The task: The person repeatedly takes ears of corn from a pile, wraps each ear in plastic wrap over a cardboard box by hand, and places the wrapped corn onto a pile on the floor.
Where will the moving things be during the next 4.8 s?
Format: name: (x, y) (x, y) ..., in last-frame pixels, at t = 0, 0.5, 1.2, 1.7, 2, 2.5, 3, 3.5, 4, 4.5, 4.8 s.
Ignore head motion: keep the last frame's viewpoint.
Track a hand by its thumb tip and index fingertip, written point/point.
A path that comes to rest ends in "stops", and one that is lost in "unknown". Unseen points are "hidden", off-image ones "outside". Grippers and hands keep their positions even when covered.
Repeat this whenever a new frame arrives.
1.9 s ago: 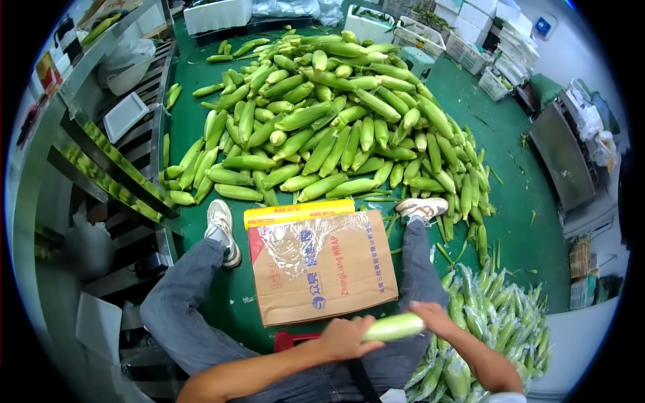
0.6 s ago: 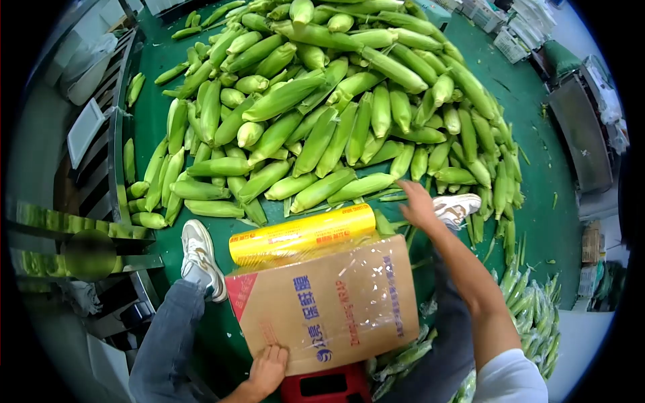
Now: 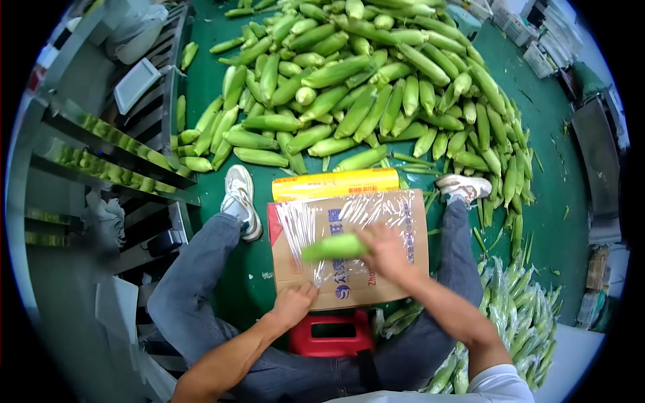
green ear of corn: (338, 248) (349, 249) (347, 251) (358, 298) (361, 273) (361, 287) (350, 241) (360, 331) (403, 362) (442, 386) hidden
left hand: (307, 296)/(311, 291) (332, 265)/(332, 244) (327, 264)/(323, 243) (333, 287)/(326, 276) (337, 267)/(331, 267) (345, 301)/(330, 285) (361, 254)/(369, 236) (362, 338)/(366, 321) (383, 377)/(388, 354) (406, 353)/(406, 351) (326, 273)/(316, 262)
right hand: (366, 253)/(358, 230) (361, 259)/(366, 226) (375, 243)/(378, 228) (374, 288)/(378, 277) (398, 247)/(403, 236) (384, 283)/(389, 266) (389, 221)/(386, 214) (363, 238)/(365, 226) (409, 369)/(413, 338) outside/(461, 389) (480, 388)/(486, 378)

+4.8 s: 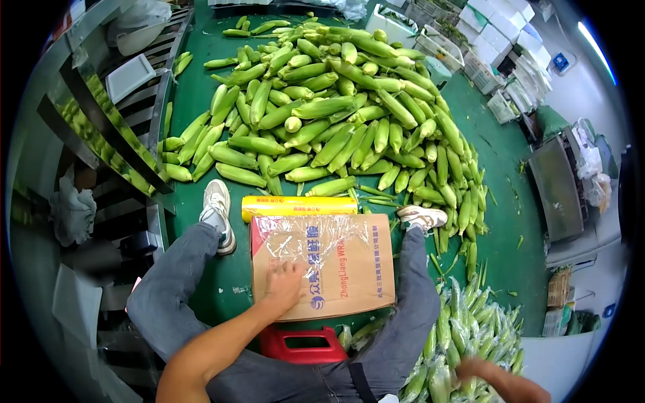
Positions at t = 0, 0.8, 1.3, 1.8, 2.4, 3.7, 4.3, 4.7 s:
green ear of corn: (332, 187) (332, 187) (345, 174) (315, 275) (324, 268) (332, 276) (377, 334) hidden
left hand: (305, 282)/(296, 272) (281, 313)/(282, 308) (279, 313)/(284, 307) (303, 256)/(298, 259) (303, 286)/(305, 267) (319, 282)/(324, 265) (353, 328)/(345, 331) (299, 261)/(297, 253)
right hand: (458, 385)/(461, 377) (400, 240)/(406, 241) (353, 188)/(357, 171) (324, 284)/(315, 264) (374, 283)/(375, 283) (334, 254)/(336, 241) (400, 328)/(396, 323) (446, 375)/(452, 363)

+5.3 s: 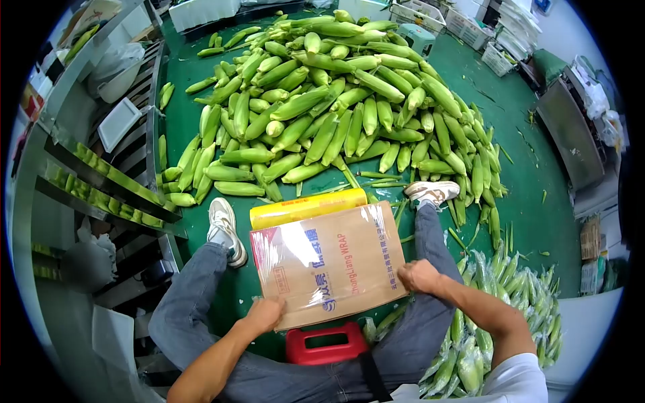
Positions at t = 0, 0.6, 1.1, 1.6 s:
green ear of corn: (337, 138) (339, 131) (312, 272) (331, 271)
left hand: (281, 311)/(279, 307) (284, 314)/(285, 306) (288, 315)/(289, 310) (309, 287)/(305, 269)
right hand: (404, 280)/(407, 275) (327, 144)/(332, 149) (346, 279)/(340, 258) (351, 280)/(352, 255)

